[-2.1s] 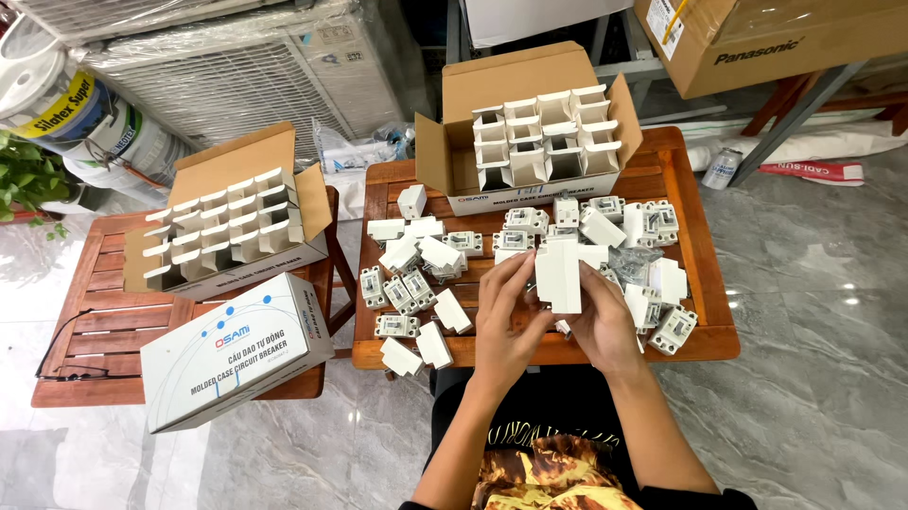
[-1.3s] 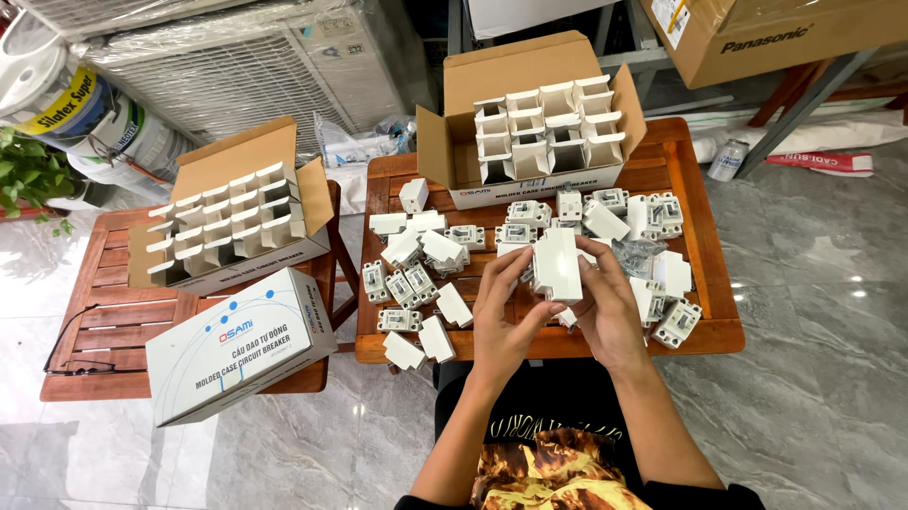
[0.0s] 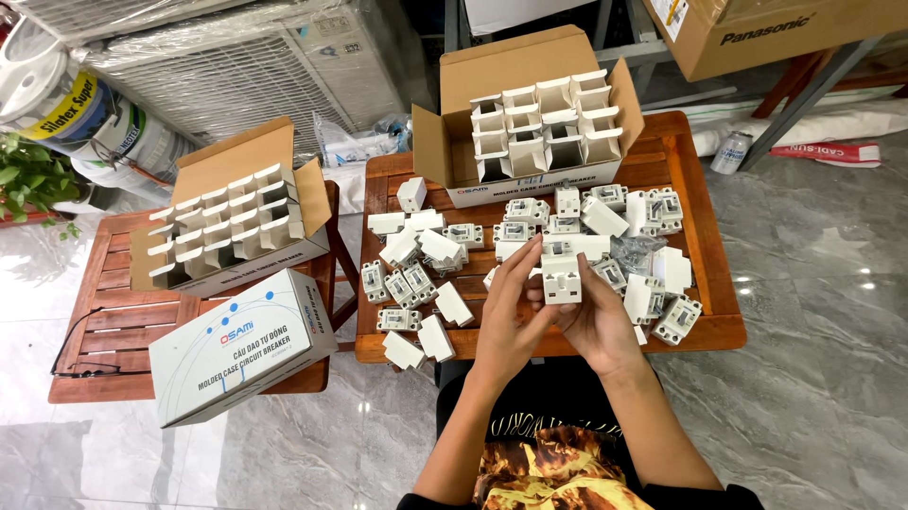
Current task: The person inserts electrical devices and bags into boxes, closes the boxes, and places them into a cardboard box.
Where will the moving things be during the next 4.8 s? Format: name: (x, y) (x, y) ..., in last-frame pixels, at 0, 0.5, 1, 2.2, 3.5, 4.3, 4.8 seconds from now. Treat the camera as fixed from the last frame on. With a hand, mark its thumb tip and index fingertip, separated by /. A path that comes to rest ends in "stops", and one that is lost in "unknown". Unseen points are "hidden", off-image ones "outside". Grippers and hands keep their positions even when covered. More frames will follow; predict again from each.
white circuit breaker: (560, 273) (560, 274) (559, 269) (563, 281) (547, 269) (590, 257) (610, 262)
left hand: (564, 302)/(539, 245) (572, 305)/(540, 244) (554, 293)/(536, 245) (553, 302)/(537, 260) (543, 295)/(524, 253) (534, 227)/(538, 211) (509, 188)/(486, 179)
right hand: (586, 259)/(549, 270) (583, 258)/(555, 266) (584, 257)/(560, 253) (587, 264)/(560, 252) (574, 261)/(565, 254) (586, 262)/(589, 244) (606, 259)/(606, 241)

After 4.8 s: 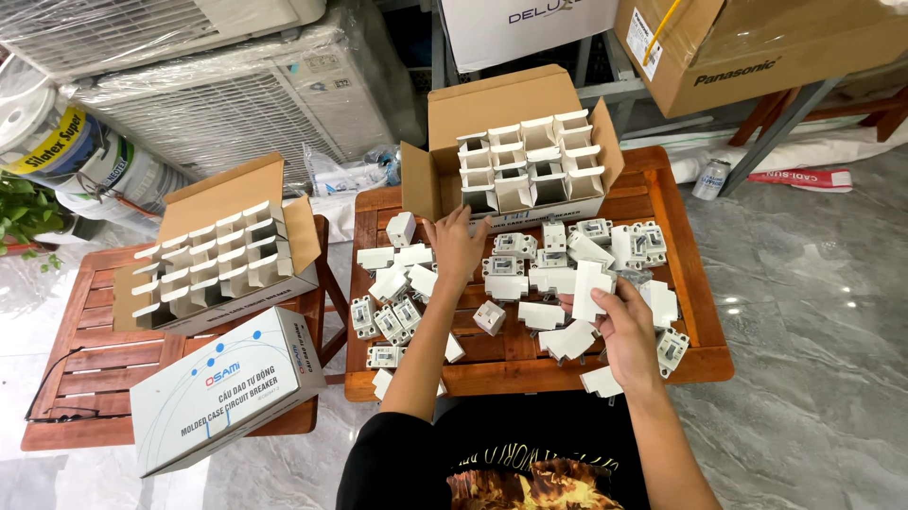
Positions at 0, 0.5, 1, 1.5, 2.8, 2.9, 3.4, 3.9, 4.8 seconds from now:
white circuit breaker: (592, 292) (583, 300) (557, 323) (501, 345) (504, 355) (502, 353) (498, 347) (492, 358) hidden
small white product box: (480, 201) (480, 295) (504, 374) (500, 365) (509, 354) (507, 352) (502, 346) (500, 354) (504, 353)
small clear bag of screws: hidden hidden hidden hidden hidden hidden (634, 271) (608, 265) (520, 333)
left hand: (494, 218)/(472, 207) (481, 291)/(466, 275) (523, 381)/(493, 354) (524, 371)/(479, 341) (526, 373)/(470, 336) (527, 370)/(463, 336) (501, 368)/(452, 339) (512, 346)/(493, 309) (502, 334)/(520, 319)
right hand: (588, 289)/(588, 271) (580, 297)/(578, 278) (558, 320)/(559, 298) (495, 368)/(508, 333) (553, 340)/(551, 334) (615, 295)/(610, 286) (629, 275)/(636, 264) (624, 268)/(624, 257) (522, 347)/(517, 339)

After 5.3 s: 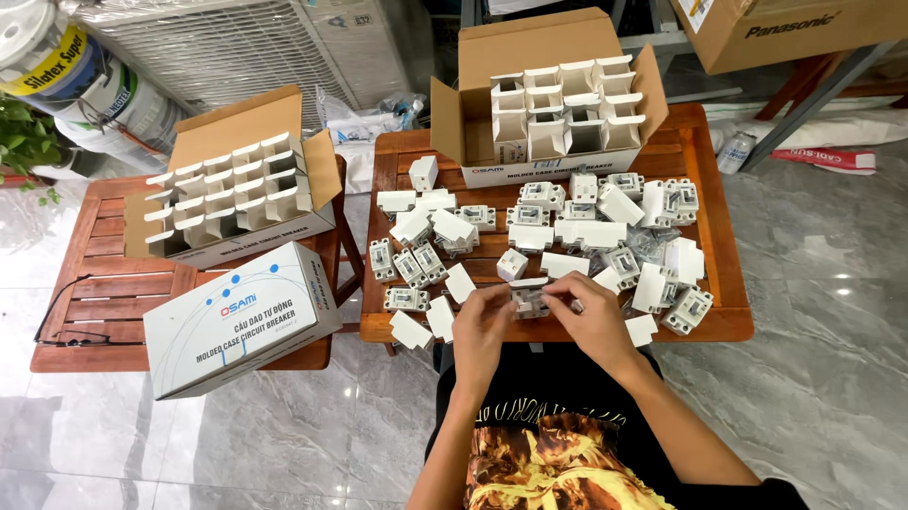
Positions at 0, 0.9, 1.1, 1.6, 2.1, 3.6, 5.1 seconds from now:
small white product box: (529, 299) (531, 300) (534, 302) (534, 301) (535, 303) (547, 288) (474, 120)
left hand: (516, 303)/(512, 288) (518, 322)/(518, 303) (517, 321)/(518, 305) (523, 314)/(522, 306) (523, 314)/(512, 306) (505, 256)/(498, 228) (493, 208)/(490, 179)
right hand: (542, 298)/(541, 291) (532, 308)/(547, 304) (566, 300)/(571, 284) (551, 311)/(550, 303) (545, 314)/(548, 301) (547, 303)/(543, 272) (476, 122)/(476, 105)

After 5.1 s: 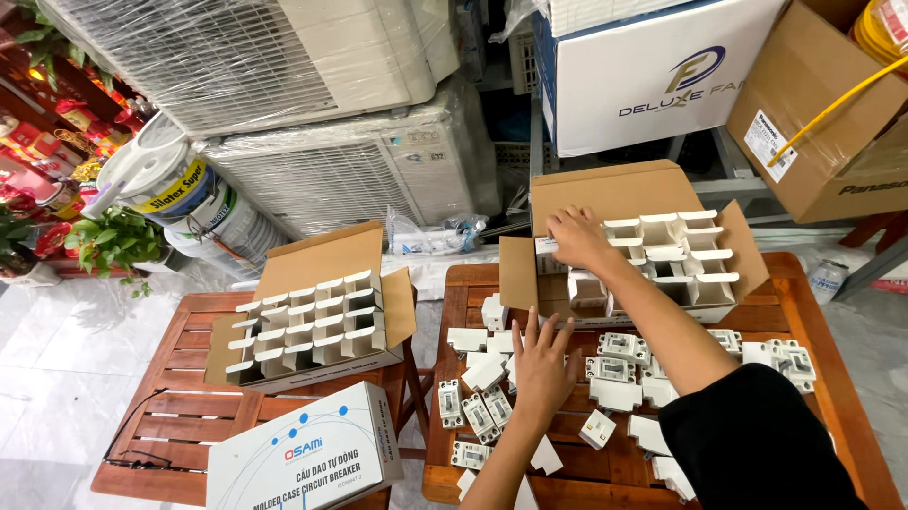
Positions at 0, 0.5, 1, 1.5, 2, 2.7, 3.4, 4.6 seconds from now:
white circuit breaker: (597, 429) (597, 429) (597, 429) (607, 442) (627, 478) (623, 482) (635, 490) (654, 501)
left hand: (577, 351)/(573, 322) (574, 349)/(573, 319) (578, 370)/(576, 335) (639, 473)/(593, 424) (613, 484)/(594, 436) (593, 467)/(599, 432) (608, 477)/(612, 440) (629, 487)/(631, 449)
right hand: (551, 254)/(551, 239) (548, 234)/(556, 220) (665, 383)/(667, 367) (650, 461)/(648, 446) outside/(651, 466) outside outside/(666, 494) outside/(667, 491)

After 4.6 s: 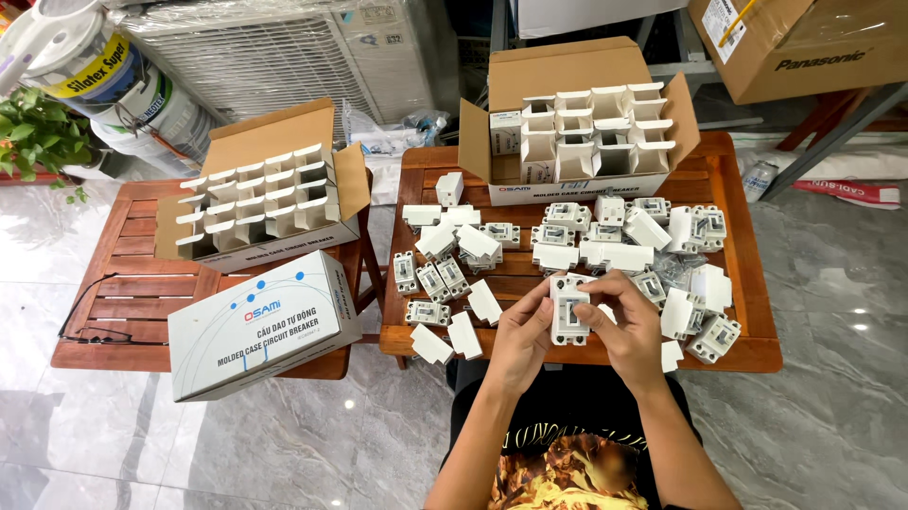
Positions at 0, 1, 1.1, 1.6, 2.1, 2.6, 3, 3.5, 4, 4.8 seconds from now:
white circuit breaker: (570, 309) (564, 297) (564, 295) (557, 293) (562, 296) (562, 291) (560, 291) (562, 298) (577, 305) (576, 314)
left hand: (550, 299)/(557, 275) (539, 294)/(547, 271) (537, 294)/(545, 270) (530, 293)/(544, 271) (536, 293)/(555, 278) (536, 291)/(557, 276) (532, 290)/(552, 273) (537, 295)/(558, 286) (545, 305)/(559, 309) (548, 307)/(565, 287)
right hand: (576, 304)/(579, 290) (577, 309)/(572, 278) (576, 308)/(568, 285) (561, 326)/(559, 299) (563, 329)/(563, 300) (569, 323)/(581, 288) (574, 324)/(578, 293) (582, 318)/(579, 291) (603, 307)/(588, 285) (572, 337)/(583, 293)

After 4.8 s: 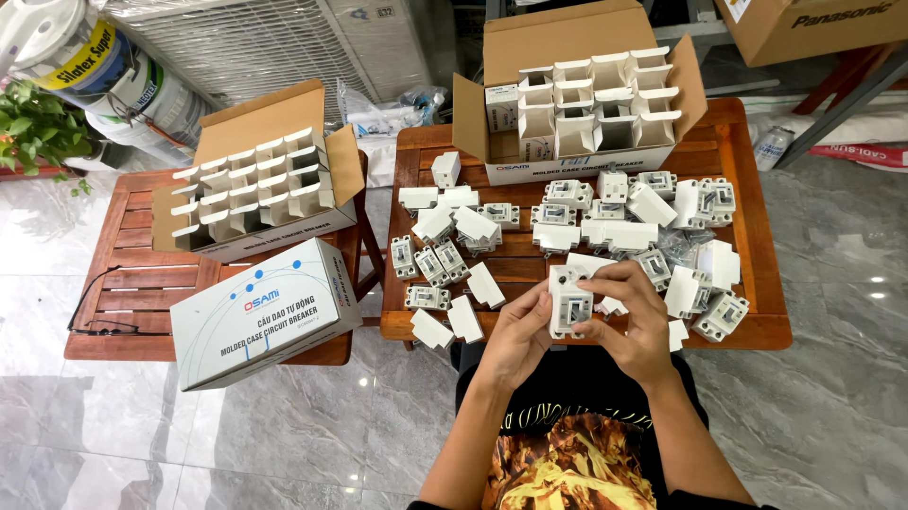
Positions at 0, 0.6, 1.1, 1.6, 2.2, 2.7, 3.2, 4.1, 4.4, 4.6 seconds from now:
white circuit breaker: (570, 302) (552, 288) (559, 291) (557, 287) (568, 281) (568, 280) (571, 284) (585, 290) (580, 288) (577, 285)
left hand: (545, 292)/(563, 271) (532, 283)/(548, 265) (534, 285)/(547, 266) (533, 281)/(548, 266) (547, 301)/(546, 263) (545, 300)/(546, 265) (564, 315)/(550, 266) (583, 327)/(565, 272) (584, 324)/(557, 267) (583, 324)/(553, 265)
right hand: (569, 324)/(580, 279) (575, 306)/(571, 269) (560, 319)/(563, 276) (555, 319)/(559, 292) (596, 305)/(597, 271) (594, 306)/(596, 273) (599, 310)/(602, 275) (611, 300)/(605, 257) stops

